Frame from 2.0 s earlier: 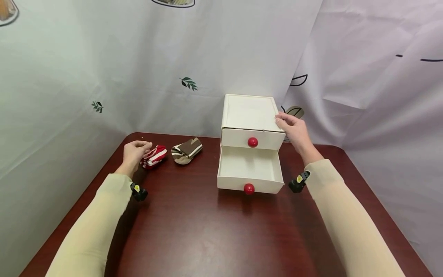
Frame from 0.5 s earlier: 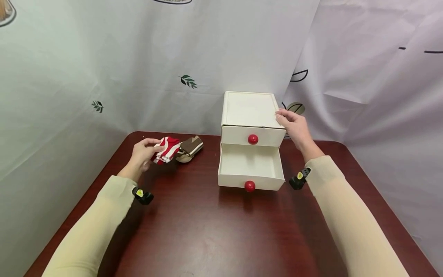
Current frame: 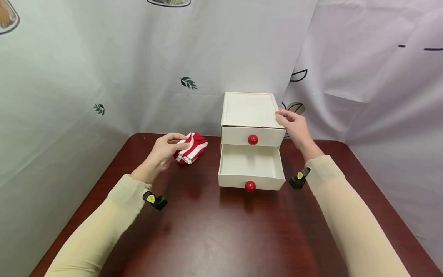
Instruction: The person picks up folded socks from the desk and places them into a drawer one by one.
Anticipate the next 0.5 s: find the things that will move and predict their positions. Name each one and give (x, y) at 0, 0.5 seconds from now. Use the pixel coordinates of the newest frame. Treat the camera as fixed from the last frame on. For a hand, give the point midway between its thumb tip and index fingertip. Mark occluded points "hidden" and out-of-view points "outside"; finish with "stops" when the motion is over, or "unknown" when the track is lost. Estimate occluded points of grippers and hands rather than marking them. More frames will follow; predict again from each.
red and white striped folded socks: (192, 148) (219, 153)
left hand: (184, 141) (214, 145)

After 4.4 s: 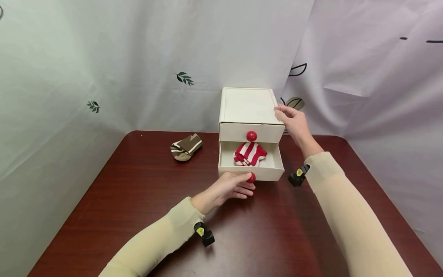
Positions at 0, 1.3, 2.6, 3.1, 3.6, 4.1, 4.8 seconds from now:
white drawer with red knob: (251, 172) (249, 150) stops
left hand: (251, 179) (247, 153) (246, 169) (245, 165) (245, 165) (245, 165) (246, 174)

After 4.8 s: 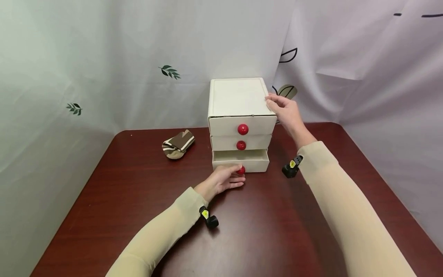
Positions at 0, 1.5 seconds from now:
white drawer with red knob: (241, 165) (242, 184)
left hand: (240, 168) (232, 193)

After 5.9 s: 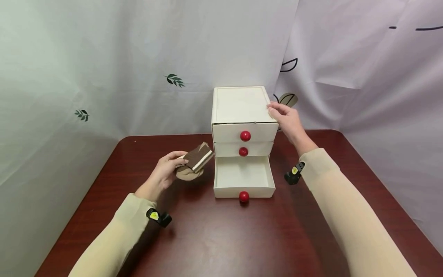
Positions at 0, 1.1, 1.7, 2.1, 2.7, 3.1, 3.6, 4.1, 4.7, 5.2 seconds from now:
brown and cream folded socks: (195, 162) (225, 170) (239, 170) stops
white drawer with red knob: (244, 189) (244, 189) (244, 189) (244, 189) (244, 189) (244, 189) (244, 189) (245, 191) (245, 182) (243, 169)
left hand: (184, 157) (216, 165) (232, 166) (236, 165) (231, 163) (228, 169) (236, 194) (243, 203) (245, 190) (241, 176)

